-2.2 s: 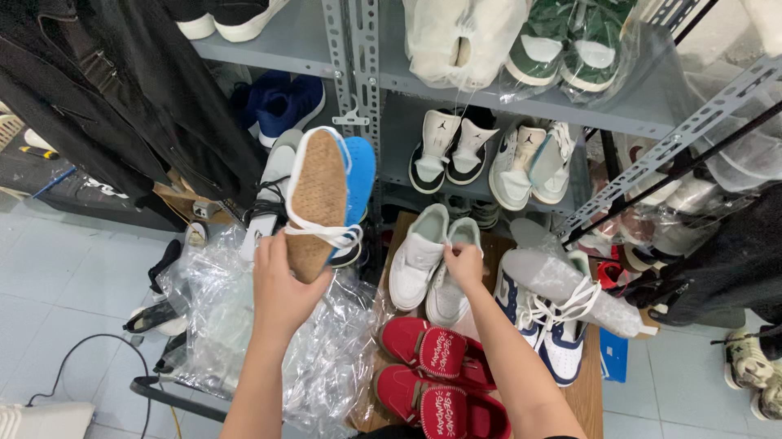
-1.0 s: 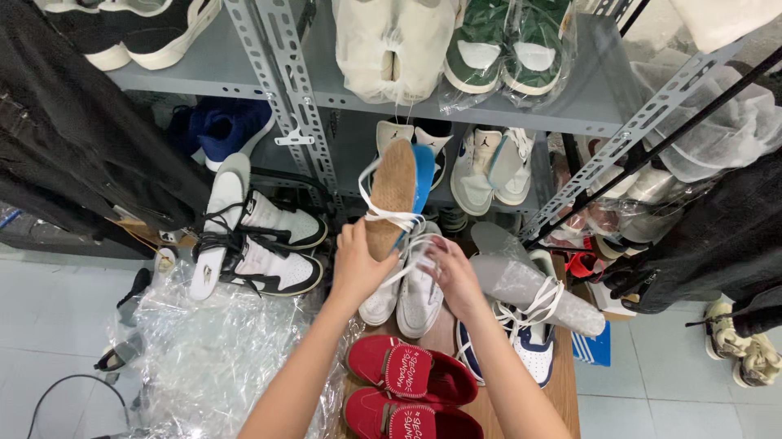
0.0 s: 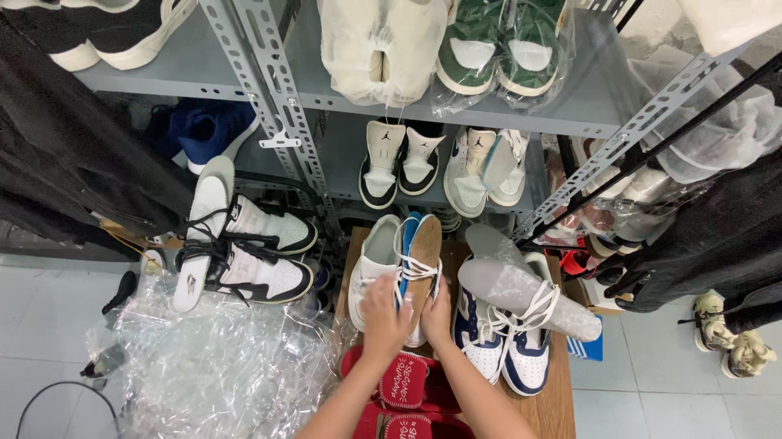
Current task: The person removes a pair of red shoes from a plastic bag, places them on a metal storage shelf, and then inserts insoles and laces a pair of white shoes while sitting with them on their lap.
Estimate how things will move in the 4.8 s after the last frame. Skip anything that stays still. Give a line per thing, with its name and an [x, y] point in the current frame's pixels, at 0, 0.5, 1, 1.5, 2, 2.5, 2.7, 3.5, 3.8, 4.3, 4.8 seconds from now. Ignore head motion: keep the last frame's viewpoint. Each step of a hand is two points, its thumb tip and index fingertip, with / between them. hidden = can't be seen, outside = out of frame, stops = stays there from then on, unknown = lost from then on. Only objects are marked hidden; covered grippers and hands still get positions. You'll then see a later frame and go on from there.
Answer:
brown and blue insoles tied with white laces: [419, 262] [417, 277] [417, 294] stops
white sneaker: [415, 305] [414, 310] [419, 331] stops
white sneaker: [373, 266] [374, 274] [364, 326] stops
clear plastic bag: [226, 366] [226, 366] [226, 366] [236, 393] [263, 436] [319, 403] [342, 409] [366, 419] [364, 417] [367, 413] [354, 380]
left hand: [409, 298]/[389, 275] [386, 307]/[357, 281] [362, 354]/[359, 328] [285, 408]/[281, 403] outside/[283, 436] [195, 380]/[225, 342] [194, 370]/[220, 340] outside/[355, 404] [353, 426]/[346, 405] outside/[370, 419] outside
right hand: [429, 296]/[440, 273] [426, 291]/[441, 272] [431, 325]/[449, 299] [401, 394]/[402, 374] [351, 392]/[355, 353] [475, 400]/[429, 366] [465, 413]/[470, 369] [405, 404]/[393, 397] [400, 419]/[378, 397] [346, 427]/[349, 379] [400, 322]/[365, 291]

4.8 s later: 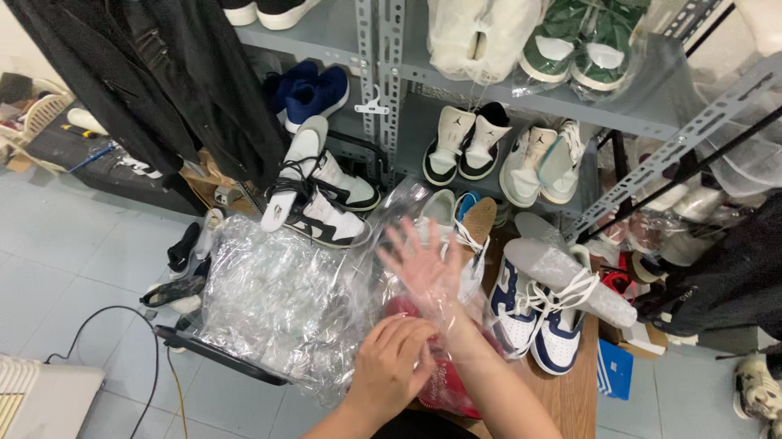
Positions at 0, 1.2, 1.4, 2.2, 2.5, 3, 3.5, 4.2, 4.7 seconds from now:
clear plastic bag: [415, 268] [393, 231] [382, 218] [386, 228] [391, 230] [396, 237] [414, 260] [384, 268] [402, 243]
red sneaker with lettered flap: [422, 323] [422, 323] [422, 323] [443, 334] [526, 361] [471, 340] [430, 298] [408, 232] [415, 226]
left hand: [423, 353]/[427, 329] [331, 296]/[332, 271] [342, 278]/[340, 256] [386, 256]/[360, 251] [401, 257]/[369, 253] [419, 274]/[394, 273] [447, 320]/[433, 322] [420, 419]/[412, 410] [364, 273]/[339, 245]
right hand: [457, 235]/[428, 217] [408, 214]/[396, 194] [398, 287]/[391, 258] [495, 350]/[507, 350] [594, 392]/[584, 378] [522, 383]/[507, 377] [478, 344]/[457, 349] [449, 291]/[437, 276] [480, 284]/[450, 272]

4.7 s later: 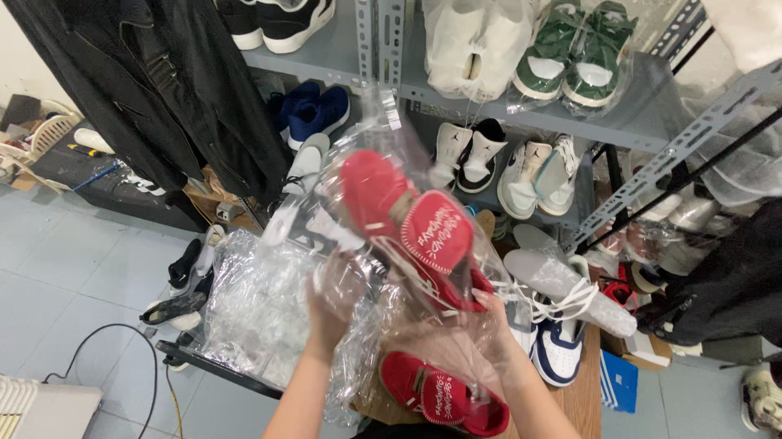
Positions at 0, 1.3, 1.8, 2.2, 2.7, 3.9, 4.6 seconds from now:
clear plastic bag: [403, 250] [385, 310] [365, 302] [381, 310] [382, 320] [400, 344] [413, 338]
red sneaker with lettered flap: [415, 234] [385, 287] [350, 274] [372, 277] [371, 287] [396, 320] [412, 313]
red sneaker with lettered flap: [444, 395] [444, 395] [444, 395] [444, 395] [436, 391] [539, 417] [539, 417]
left hand: [366, 280]/[342, 253] [322, 320]/[348, 275] [299, 295]/[343, 261] [316, 292]/[357, 263] [320, 305]/[355, 279] [345, 337]/[385, 320] [308, 340]/[357, 352]
right hand: [479, 289]/[451, 279] [464, 315]/[459, 300] [600, 294]/[599, 284] [510, 383]/[521, 336] [481, 398]/[499, 375] [443, 351]/[461, 333] [450, 331]/[457, 325]

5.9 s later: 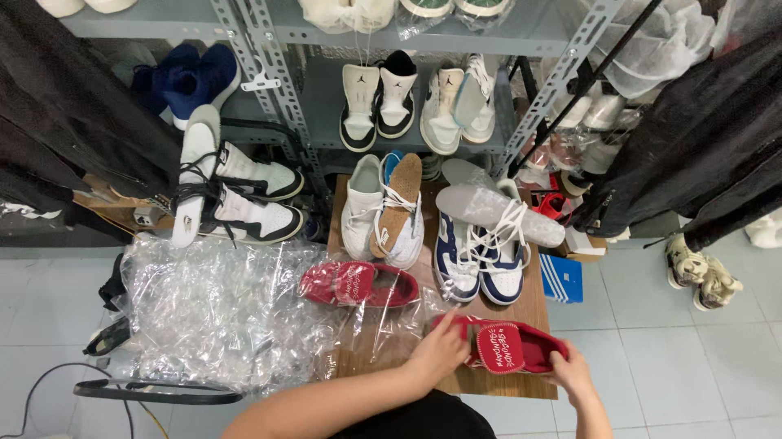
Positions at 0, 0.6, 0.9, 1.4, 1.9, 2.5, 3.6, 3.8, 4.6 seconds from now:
clear plastic bag: [373, 311] [371, 317] [372, 317] [373, 314] [374, 318] [379, 315] [403, 319] [405, 318] [376, 317]
red sneaker with lettered flap: [503, 346] [510, 353] [513, 353] [474, 344] [432, 349] [426, 340] [466, 336] [442, 340] [396, 335]
left hand: [449, 363]/[466, 343] [436, 367]/[436, 353] [411, 341]/[410, 332] [448, 337]/[439, 334] [453, 357]/[440, 350] [460, 363]/[457, 346] [457, 383]/[443, 382] [388, 358]/[392, 374] [359, 357]/[368, 377]
right hand: [551, 353]/[546, 341] [572, 358]/[559, 339] [575, 361]/[564, 341] [530, 350]/[520, 337] [492, 346]/[483, 339] [489, 346]/[477, 334] [523, 339]/[510, 329] [503, 340]/[490, 329] [449, 335]/[441, 329]

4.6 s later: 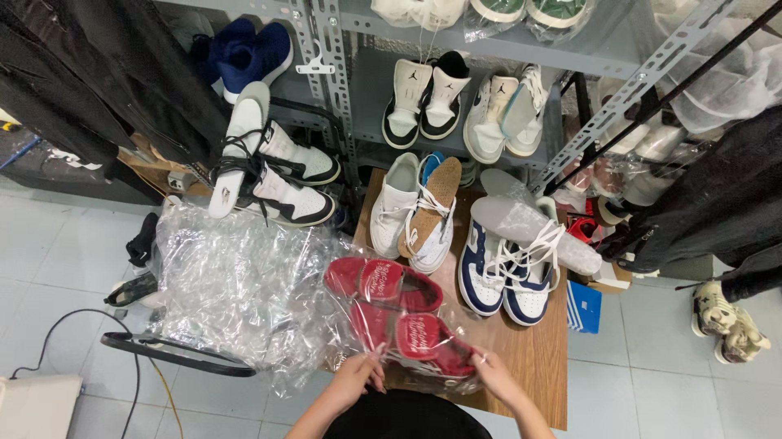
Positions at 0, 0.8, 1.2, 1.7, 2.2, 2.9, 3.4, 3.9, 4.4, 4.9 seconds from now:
clear plastic bag: [397, 317] [379, 316] [381, 316] [397, 324] [402, 328] [397, 339] [443, 312] [456, 291] [449, 314] [436, 319]
red sneaker with lettered flap: [384, 285] [378, 288] [378, 288] [387, 298] [385, 299] [379, 313] [417, 299] [423, 297] [414, 316] [403, 321]
red sneaker with lettered flap: [413, 338] [384, 338] [384, 338] [413, 344] [411, 347] [408, 361] [467, 328] [479, 297] [476, 329] [464, 334]
left hand: [375, 354]/[381, 376] [302, 319]/[279, 305] [311, 323]/[305, 326] [320, 321]/[307, 307] [421, 282]/[421, 272] [462, 305]/[456, 300] [401, 277]/[397, 275] [423, 316]/[427, 295] [417, 292]/[425, 264] [390, 299]/[371, 285]
right hand: [468, 347]/[459, 340] [450, 384]/[450, 356] [459, 358]/[460, 355] [483, 344]/[478, 344] [495, 339]/[485, 340] [492, 354]/[482, 355] [523, 342]/[511, 348] [518, 305]/[519, 306] [509, 314]/[524, 317] [523, 313]/[526, 333]

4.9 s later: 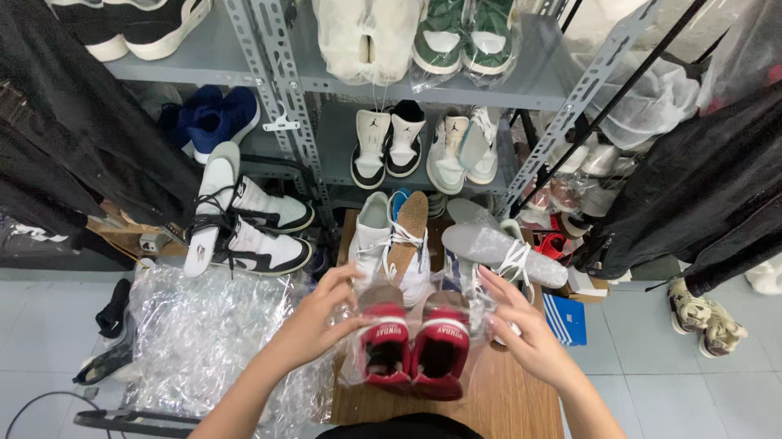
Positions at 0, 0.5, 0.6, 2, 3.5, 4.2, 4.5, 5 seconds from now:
clear plastic bag: [413, 335] [415, 338] [414, 341] [446, 342] [538, 116] [542, 21] [543, 28] [529, 15]
red sneaker with lettered flap: [384, 341] [383, 346] [387, 350] [434, 316] [558, 97] [572, 19] [572, 31] [556, 16]
red sneaker with lettered flap: [441, 346] [443, 349] [445, 352] [452, 378] [517, 122] [521, 16] [522, 24] [509, 5]
left hand: [368, 322]/[350, 311] [372, 293]/[359, 286] [376, 295]/[363, 286] [351, 289]/[352, 276] [504, 96]/[506, 81] [494, 71]/[492, 30] [515, 99]/[518, 70] [479, 118]/[478, 89]
right hand: [491, 320]/[497, 338] [471, 307]/[486, 290] [469, 309]/[490, 278] [492, 319]/[507, 270] [584, 128]/[565, 126] [560, 60]/[559, 80] [551, 74]/[567, 76] [545, 93]/[549, 93]

